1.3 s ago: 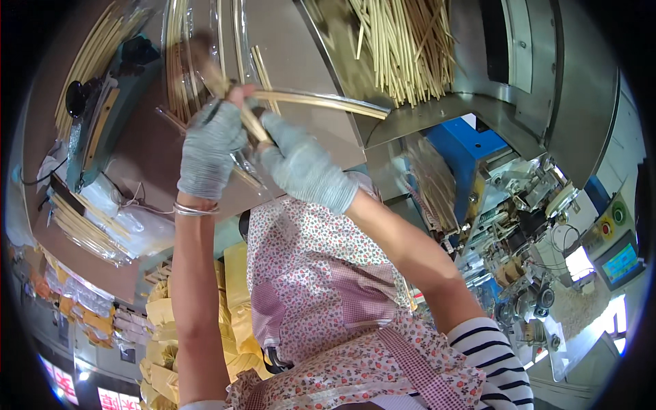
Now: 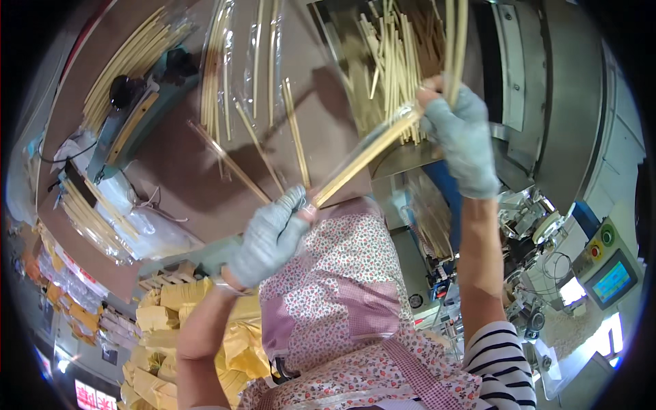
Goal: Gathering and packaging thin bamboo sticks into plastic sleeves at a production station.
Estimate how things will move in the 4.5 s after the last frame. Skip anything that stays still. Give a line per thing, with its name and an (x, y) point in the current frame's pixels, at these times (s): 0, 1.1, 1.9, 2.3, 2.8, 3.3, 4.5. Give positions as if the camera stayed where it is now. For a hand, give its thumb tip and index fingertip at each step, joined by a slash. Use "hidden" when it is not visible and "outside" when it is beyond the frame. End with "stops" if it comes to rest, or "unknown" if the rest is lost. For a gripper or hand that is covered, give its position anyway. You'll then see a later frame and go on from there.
bunch of bare bamboo chopsticks: (455, 56) (424, 71) (340, 103) (343, 110) (365, 104) (298, 116) (277, 393)
clear chopstick sleeve: (364, 156) (208, 198) (353, 155) (353, 155) (353, 155) hidden hidden
clear chopstick packet: (274, 61) (274, 61) (274, 61) (274, 61) (274, 61) (274, 61) (190, 283)
left hand: (305, 216)/(308, 194) (223, 257)/(227, 259) (345, 105)/(341, 110) (302, 91)/(296, 88) (245, 113)/(253, 116) (227, 209)/(240, 211) outside
right hand: (425, 94)/(423, 97) (412, 59)/(397, 74) (342, 132)/(342, 139) (371, 141)/(366, 144) (371, 142)/(363, 138) (307, 145)/(319, 140) (293, 400)/(290, 382)

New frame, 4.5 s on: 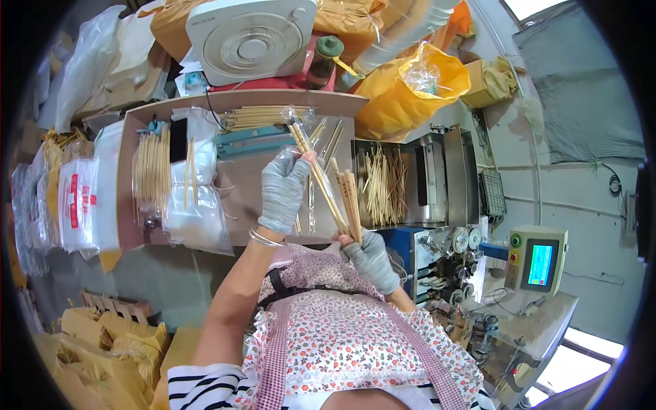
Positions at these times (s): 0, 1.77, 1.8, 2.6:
bunch of bare bamboo chopsticks: (351, 205) (332, 159) (328, 156) (331, 179)
clear chopstick packet: (319, 176) (283, 193) (282, 190) hidden
clear chopstick packet: (331, 143) (329, 146) (329, 145) (344, 170)
left hand: (312, 154)/(315, 157) (277, 210)/(278, 223) (277, 207)/(277, 219) (341, 151)/(344, 157)
right hand: (343, 242)/(340, 238) (323, 164)/(333, 169) (320, 163)/(330, 167) (349, 213)/(356, 211)

